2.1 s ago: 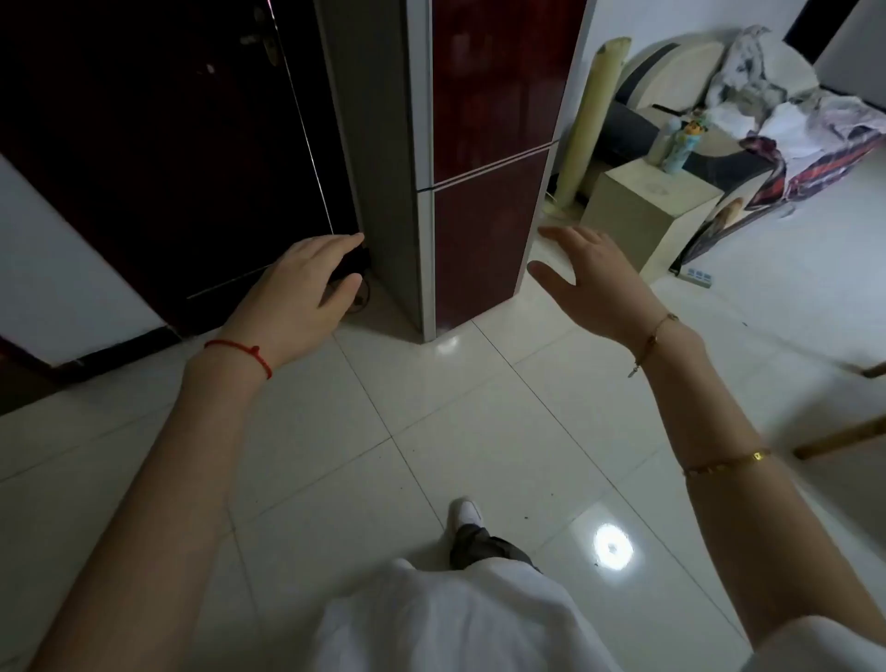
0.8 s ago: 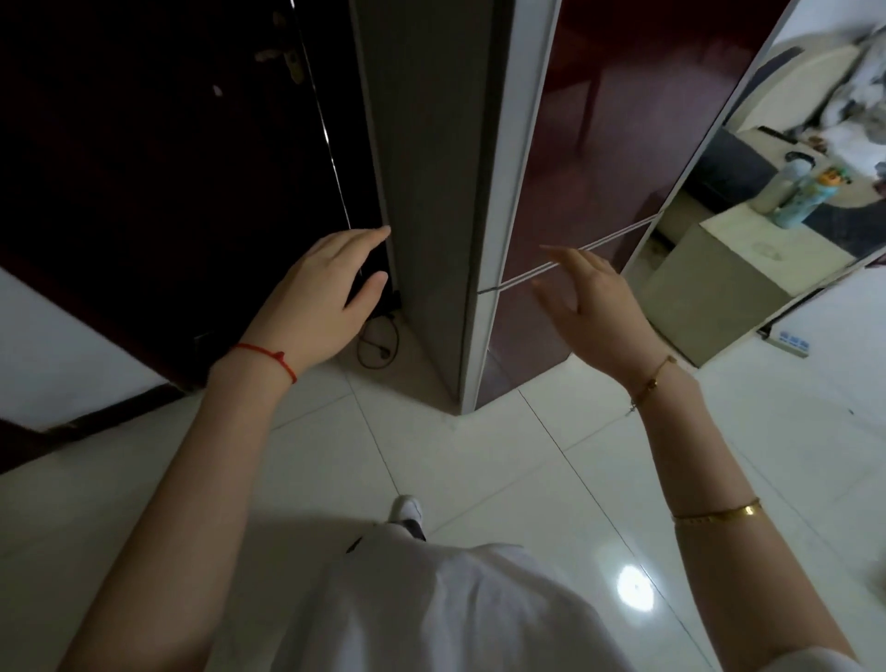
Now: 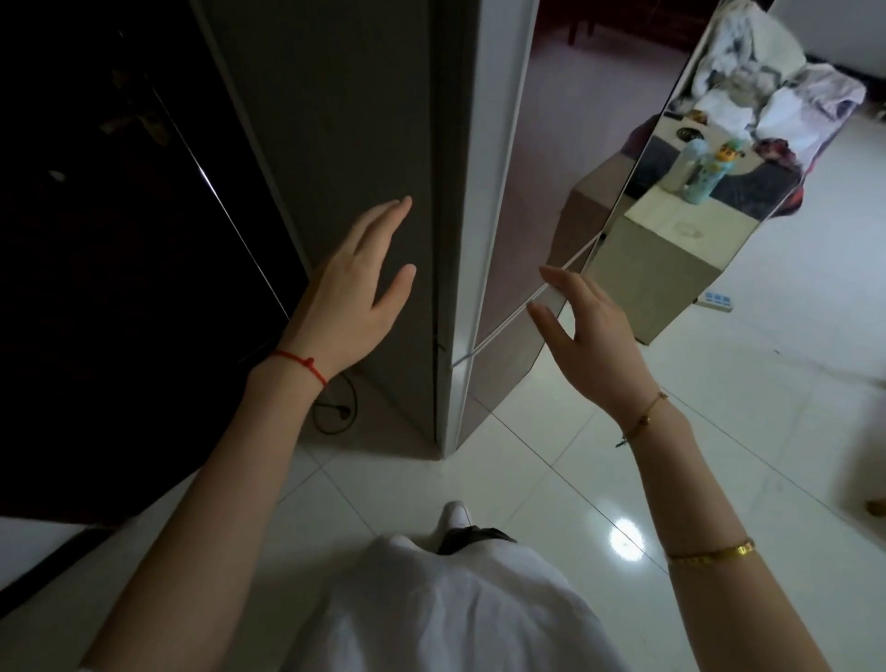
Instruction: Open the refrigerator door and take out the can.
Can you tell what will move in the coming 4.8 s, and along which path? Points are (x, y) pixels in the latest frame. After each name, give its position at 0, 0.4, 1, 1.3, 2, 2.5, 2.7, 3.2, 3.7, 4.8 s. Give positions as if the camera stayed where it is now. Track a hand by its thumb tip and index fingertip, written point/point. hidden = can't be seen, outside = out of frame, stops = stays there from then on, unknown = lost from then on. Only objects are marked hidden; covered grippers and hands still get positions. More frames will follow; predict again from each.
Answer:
dark red upper refrigerator door: (581, 139) (581, 139) (585, 136) (583, 147) (612, 143) (719, 180) (765, 178) (829, 129) (825, 87) (790, 2)
left hand: (412, 261)/(408, 192) (458, 195)/(441, 132) (454, 209)/(452, 141) (458, 216)/(456, 145) (492, 241)/(520, 168) (644, 285)/(706, 217) (706, 306)/(788, 240) (836, 294)/outside outside outside
right hand: (529, 304)/(542, 270) (519, 272)/(544, 223) (474, 272)/(508, 221) (471, 282)/(511, 235) (488, 278)/(541, 241) (643, 303)/(677, 283) (727, 314)/(738, 297) outside outside outside

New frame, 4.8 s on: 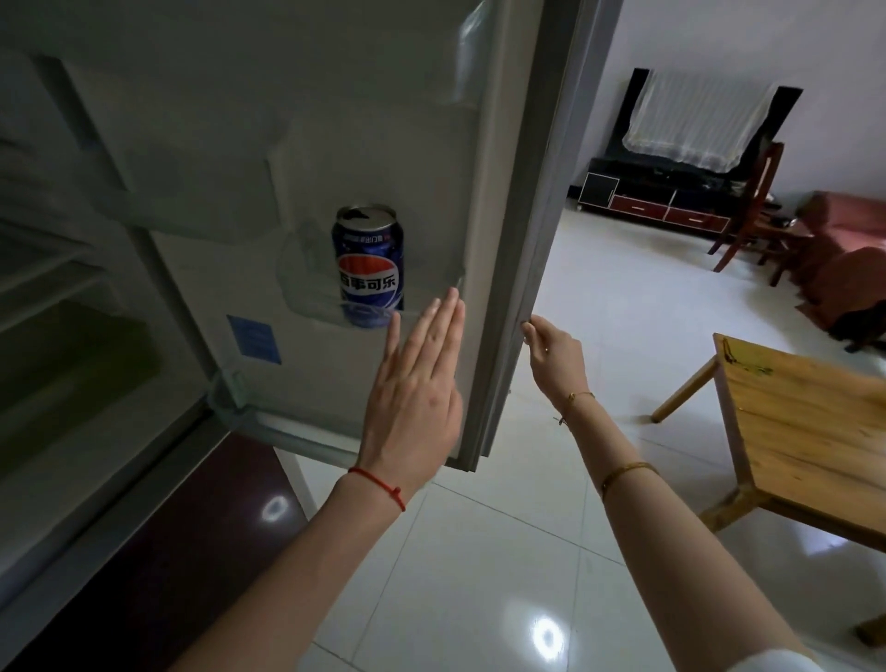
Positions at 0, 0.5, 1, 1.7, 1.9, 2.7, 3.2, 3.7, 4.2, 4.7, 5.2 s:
dark red upper refrigerator door: (339, 180) (362, 160) (387, 145) (398, 126) (391, 124) (407, 118) (446, 147) (467, 196) (494, 292) (325, 479) outside
blue Pepsi can: (370, 266) (370, 266) (370, 266) (370, 266) (427, 192) (468, 167) (503, 234) (502, 333) (488, 542) outside outside
left hand: (448, 372)/(452, 299) (483, 319)/(488, 257) (503, 274)/(499, 217) (448, 192)/(396, 163) (451, 190)/(395, 171) (493, 168)/(444, 144) (530, 235)/(477, 208) (541, 332)/(466, 303) (535, 532)/(441, 494) outside outside
right hand: (529, 324)/(523, 333) (527, 280)/(522, 296) (514, 244)/(507, 257) (500, 224)/(499, 240) (498, 222)/(494, 235) (504, 228)/(506, 245) (522, 253)/(526, 270) (534, 305)/(520, 309) (498, 417)/(486, 399) (343, 577)/(350, 457) outside/(4, 601)

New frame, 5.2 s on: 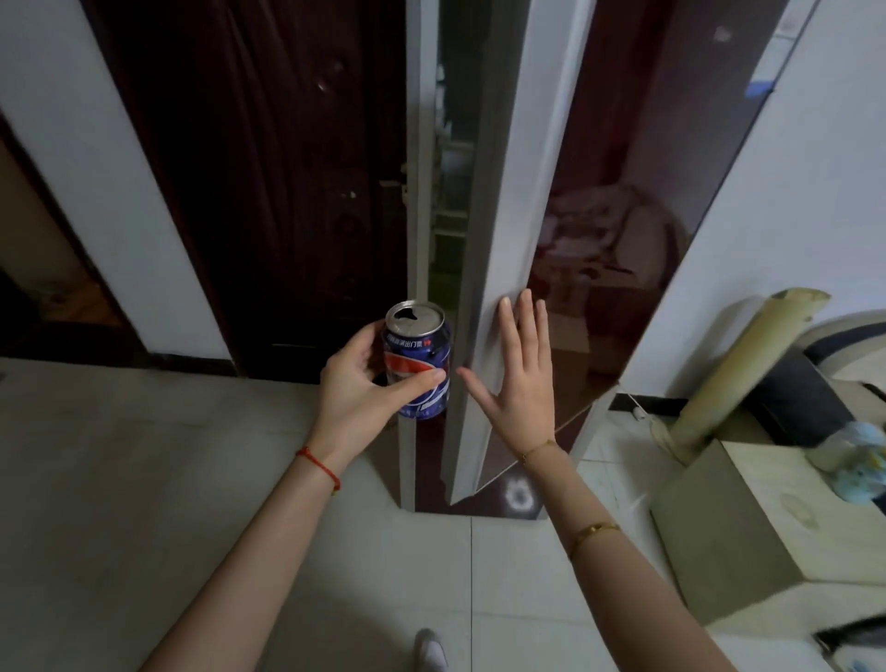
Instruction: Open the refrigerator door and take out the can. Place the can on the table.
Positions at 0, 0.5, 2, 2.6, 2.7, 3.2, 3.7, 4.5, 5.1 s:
dark red upper refrigerator door: (609, 201) (559, 157) (443, 118) (443, 118) (443, 118) (443, 118) (443, 118) hidden hidden
blue Pepsi can: (417, 360) (384, 284) (395, 247) (470, 317) (487, 334) (591, 498) outside hidden hidden
left hand: (438, 381)/(414, 326) (406, 303)/(378, 259) (403, 265)/(395, 224) (468, 336)/(480, 294) (481, 352)/(500, 308) (560, 501)/(608, 465) outside unknown
right hand: (461, 361)/(511, 302) (414, 296)/(440, 244) (440, 272)/(433, 274) (501, 360)/(467, 357) (517, 381)/(482, 374) (609, 566)/(570, 539) outside unknown

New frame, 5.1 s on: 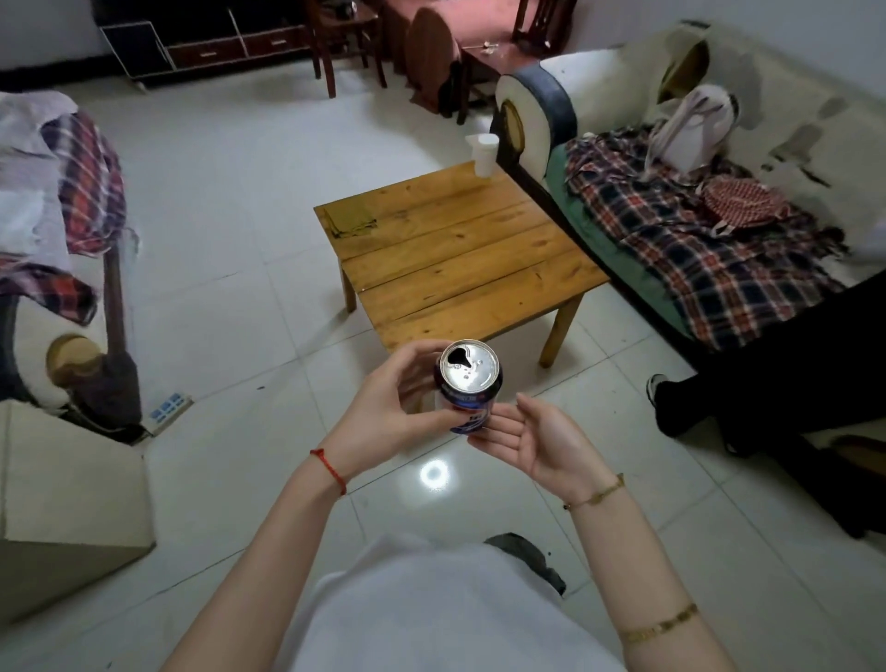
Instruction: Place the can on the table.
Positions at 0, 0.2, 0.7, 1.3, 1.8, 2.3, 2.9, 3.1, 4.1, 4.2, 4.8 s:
blue Pepsi can: (468, 387) (485, 342) (552, 225) (553, 184) (514, 154) (506, 173) (503, 217) (504, 229) stops
left hand: (466, 420)/(456, 351) (482, 366)/(471, 309) (566, 236)/(543, 197) (567, 189)/(544, 158) (527, 154)/(504, 135) (519, 171)/(495, 161) (514, 219)/(496, 205) (513, 231)/(494, 220) (497, 240)/(481, 227) (498, 235)/(483, 222) (503, 218)/(486, 206)
right hand: (510, 399)/(472, 416) (523, 359)/(488, 374) (574, 242)/(552, 259) (569, 198)/(556, 213) (532, 169)/(519, 178) (518, 192)/(511, 198) (517, 235)/(508, 232) (516, 244)/(508, 240) (533, 226)/(525, 216) (535, 218)/(526, 208) (544, 190)/(531, 176)

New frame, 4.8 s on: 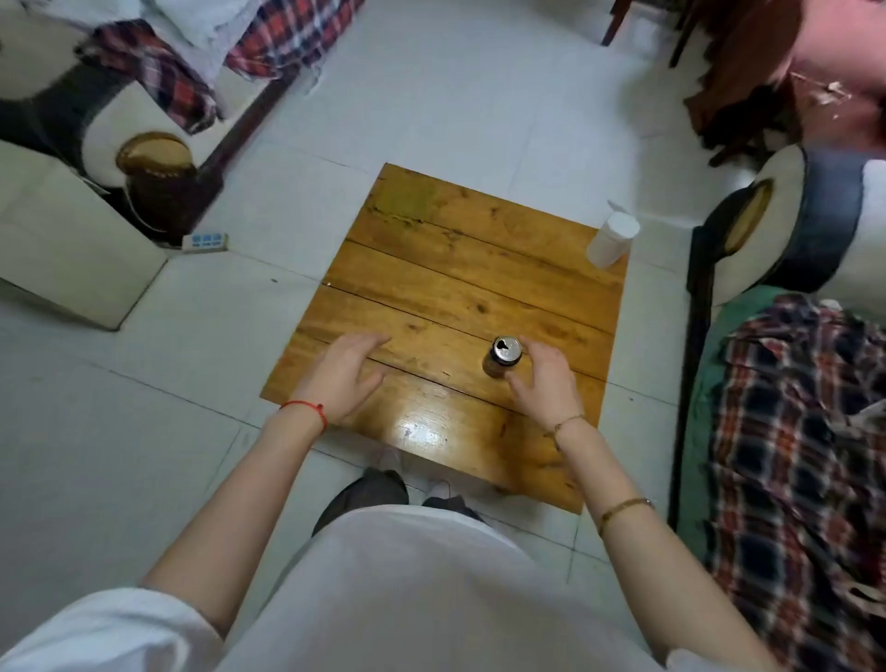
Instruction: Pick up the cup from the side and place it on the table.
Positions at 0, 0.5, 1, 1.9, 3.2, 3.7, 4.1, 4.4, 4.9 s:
left hand: (384, 368)/(389, 332) (206, 422)/(200, 386) outside outside outside outside outside outside outside
right hand: (508, 370)/(521, 336) (368, 352)/(375, 313) (79, 368)/(84, 325) outside outside outside outside outside outside

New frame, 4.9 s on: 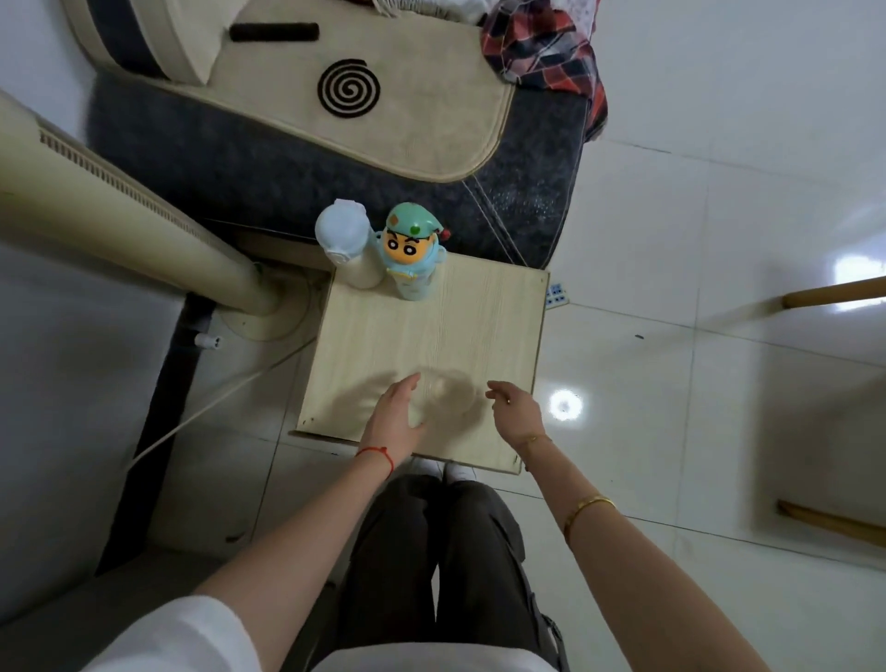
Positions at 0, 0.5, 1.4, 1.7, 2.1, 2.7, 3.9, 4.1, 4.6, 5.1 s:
clear plastic cup: (444, 395) (450, 391) (550, 433) (704, 557) outside outside outside outside outside outside
left hand: (428, 424)/(418, 374) (458, 411)/(446, 370) (571, 505)/(569, 405) outside/(776, 541) outside outside outside outside unknown
right hand: (503, 401)/(490, 387) (484, 399)/(469, 388) (594, 466)/(564, 459) (751, 615)/(707, 583) outside outside outside outside outside outside

